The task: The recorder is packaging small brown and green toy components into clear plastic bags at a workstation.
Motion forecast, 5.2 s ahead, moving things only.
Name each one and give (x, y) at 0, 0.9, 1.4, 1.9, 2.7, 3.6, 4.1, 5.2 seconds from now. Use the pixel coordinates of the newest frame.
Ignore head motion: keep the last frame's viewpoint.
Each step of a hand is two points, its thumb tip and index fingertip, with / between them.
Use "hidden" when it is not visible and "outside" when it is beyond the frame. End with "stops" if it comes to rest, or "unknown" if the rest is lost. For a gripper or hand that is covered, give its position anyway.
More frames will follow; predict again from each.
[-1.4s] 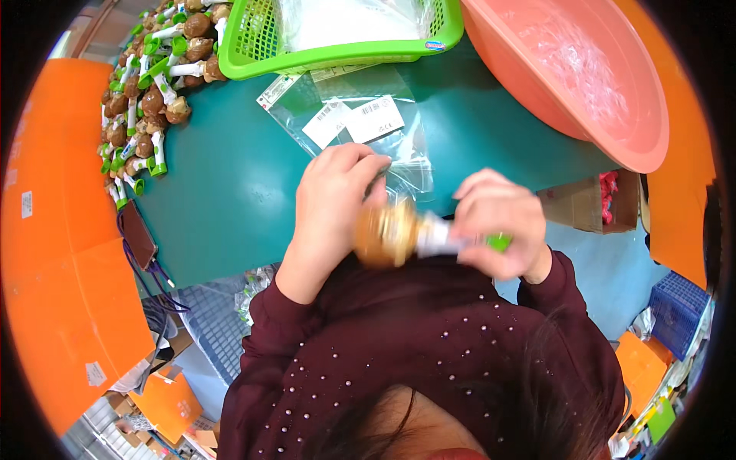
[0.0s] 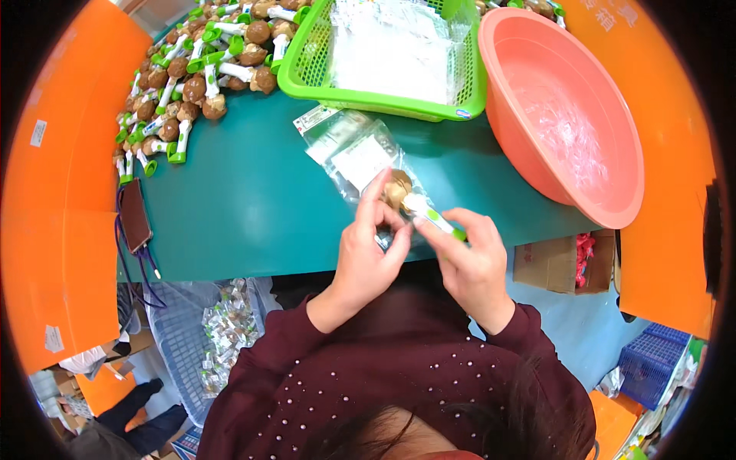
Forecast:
toy figure with brown head, white body and green base: (421, 207) (319, 248) (302, 250) (270, 240) (272, 239) (277, 230) (274, 234) (278, 251)
clear plastic bag with white label: (370, 175) (272, 229) (270, 238) (266, 242) (271, 241) (279, 231) (277, 233) (280, 253)
left hand: (406, 229)/(382, 167) (323, 281)/(332, 262) (316, 286)/(276, 236) (308, 304)/(276, 249) (301, 268)/(290, 252) (266, 243)/(261, 211) (276, 246)/(273, 214) (317, 314)/(317, 301)
right hand: (441, 239)/(437, 229) (360, 303)/(337, 303) (332, 282)/(322, 279) (306, 268)/(302, 254) (333, 261)/(330, 260) (320, 250)/(319, 226) (311, 250)/(308, 230) (332, 298)/(322, 298)

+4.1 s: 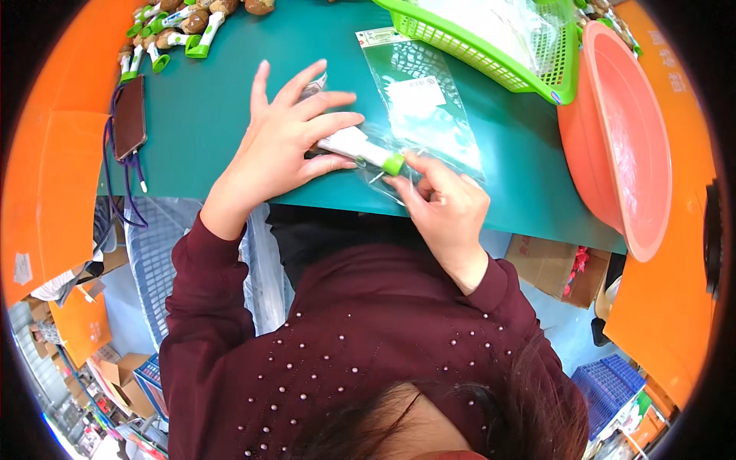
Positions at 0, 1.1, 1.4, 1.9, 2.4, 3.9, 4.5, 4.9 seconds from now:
toy figure with brown head, white body and green base: (351, 144) (343, 170) (337, 178) (338, 175) (333, 175) (360, 171) (457, 169) (468, 168)
clear plastic bag with white label: (354, 144) (345, 173) (339, 184) (338, 180) (333, 177) (360, 169) (460, 169) (472, 169)
thin clear adhesive backing strip: hidden hidden hidden hidden (400, 251) (502, 174) (660, 168) hidden
left hand: (344, 162)/(359, 116) (378, 266)/(377, 249) (360, 243)/(373, 249) (365, 246)/(377, 255) (345, 236)/(357, 251) (377, 216)/(384, 232) (463, 217)/(466, 235) (475, 216)/(474, 234)
right hand: (396, 179)/(408, 150) (400, 248)/(395, 246) (391, 269)/(392, 251) (379, 266)/(379, 250) (414, 262)/(423, 264) (515, 177)/(513, 170) (671, 161)/(667, 147) unknown

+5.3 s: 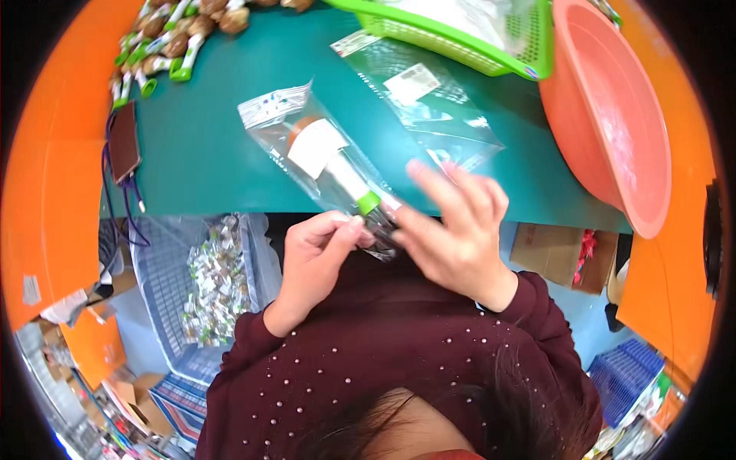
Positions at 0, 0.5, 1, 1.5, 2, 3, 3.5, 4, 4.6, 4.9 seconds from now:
toy figure with brown head, white body and green base: (333, 163) (258, 213) (251, 216) (261, 227) (254, 233) (237, 249) (239, 252) (282, 217) (303, 195) (311, 198)
clear plastic bag with white label: (325, 164) (255, 219) (246, 217) (258, 232) (254, 242) (240, 258) (240, 253) (282, 222) (303, 199) (310, 202)
left hand: (355, 222)/(365, 232) (292, 268)/(303, 278) (275, 262)/(292, 262) (276, 274)/(279, 288) (261, 275)/(293, 265) (240, 286)/(269, 282) (257, 280)/(241, 280) (273, 258)/(271, 252) (302, 261)/(304, 251) (303, 260)/(302, 259)
right hand: (403, 234)/(392, 209) (303, 250)/(303, 234) (299, 251)/(294, 242) (324, 284)/(299, 266) (331, 277)/(301, 276) (287, 269)/(267, 269) (286, 271)/(271, 269) (325, 245)/(319, 247) (346, 246)/(333, 238) (350, 249)/(339, 243)

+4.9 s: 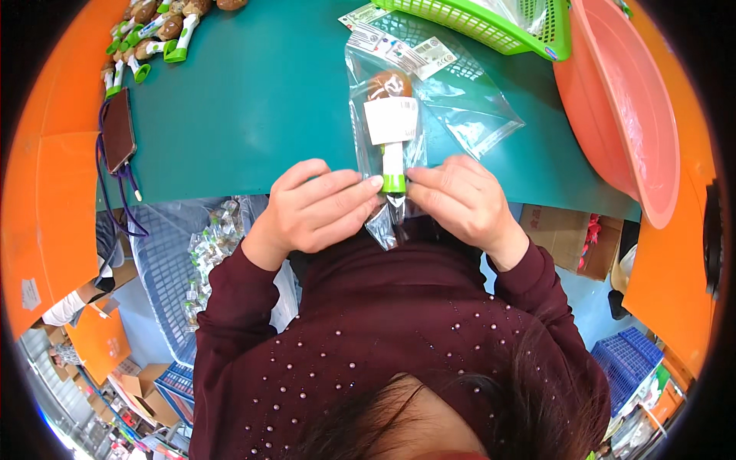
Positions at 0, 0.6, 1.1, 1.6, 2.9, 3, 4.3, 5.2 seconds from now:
toy figure with brown head, white body and green base: (391, 131) (393, 144) (389, 143) (393, 142) (398, 138) (398, 139) (405, 132) (414, 139)
clear plastic bag with white label: (389, 135) (392, 142) (387, 139) (390, 140) (393, 138) (393, 138) (400, 127) (407, 131)
left hand: (367, 203)/(368, 200) (363, 212)/(358, 217) (366, 206)/(364, 206) (370, 204)/(373, 200) (376, 207)/(392, 203) (377, 207)/(391, 203) (383, 181)/(374, 198) (387, 189)/(383, 211)
right hand: (423, 200)/(415, 189) (421, 208)/(404, 200) (419, 196)/(422, 206) (423, 197)/(417, 195) (428, 211)/(422, 199) (426, 212)/(421, 199) (441, 172)/(455, 180) (443, 181)/(456, 187)

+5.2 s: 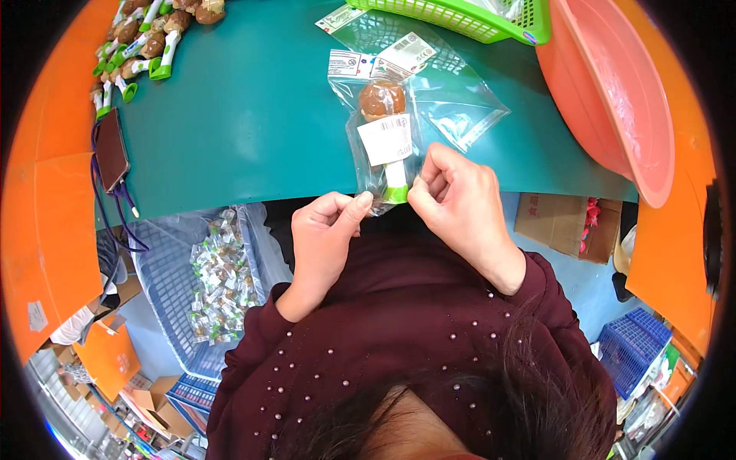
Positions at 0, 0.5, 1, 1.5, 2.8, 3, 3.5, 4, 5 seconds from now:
toy figure with brown head, white body and green base: (389, 141) (383, 147) (385, 144) (368, 145) (373, 151) (368, 152) (371, 150) (376, 150) (128, 160)
clear plastic bag with white label: (381, 135) (377, 140) (380, 137) (365, 142) (368, 147) (364, 148) (367, 146) (367, 146) (128, 154)
clear plastic bag with white label: (425, 75) (425, 75) (425, 75) (425, 75) (425, 75) (425, 75) (425, 75) (425, 75) (375, 81)
toy figure with brown head, white body and green base: (170, 45) (170, 45) (170, 45) (170, 45) (170, 45) (170, 45) (170, 45) (170, 45) (156, 38)
left hand: (365, 194)/(363, 216) (357, 189)/(354, 204) (362, 180)/(364, 207) (362, 180)/(361, 212) (361, 181)/(361, 212) (360, 180)/(359, 212) (368, 184)/(366, 210) (362, 190)/(375, 203) (130, 58)/(106, 54)
right hand: (421, 181)/(434, 186) (417, 185)/(428, 185) (422, 179)/(436, 186) (428, 217)/(427, 186) (437, 164)/(433, 172) (438, 171)/(433, 182) (438, 163)/(440, 188) (426, 190)/(432, 200) (395, 186)/(389, 124)

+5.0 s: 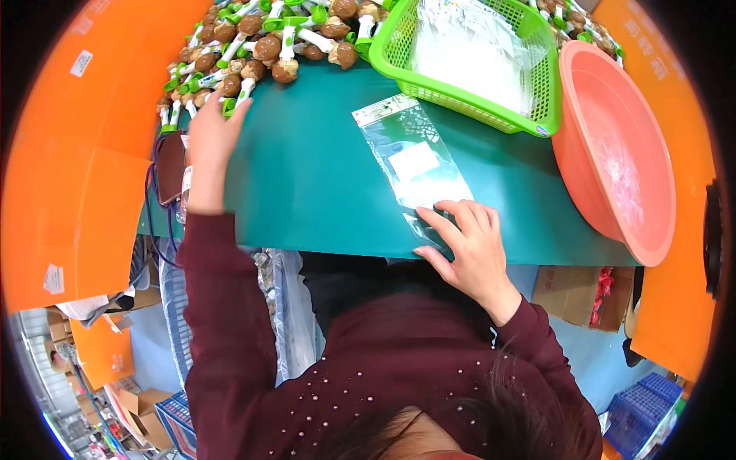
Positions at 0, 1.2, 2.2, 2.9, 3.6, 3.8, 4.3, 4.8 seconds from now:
clear plastic bag with white label: (416, 169) (418, 174) (449, 193) (450, 188) stops
toy figure with brown head, white body and green base: (244, 90) (481, 272) (521, 222) (466, 269) (488, 263) (491, 259) (483, 252) (481, 250)
left hand: (239, 109)/(216, 95) (440, 242)/(437, 223) (459, 244)/(459, 221) (455, 233)/(466, 214) (453, 216)/(473, 198) (465, 214)/(475, 193) (475, 216)/(477, 207) (470, 237)/(456, 196)
right hand: (426, 249)/(427, 212) (463, 281)/(465, 256) (520, 226)/(510, 206) (479, 277)/(482, 248) (492, 269)/(495, 246) (497, 264)/(498, 242) (491, 255)/(494, 242) (491, 251)/(496, 240)

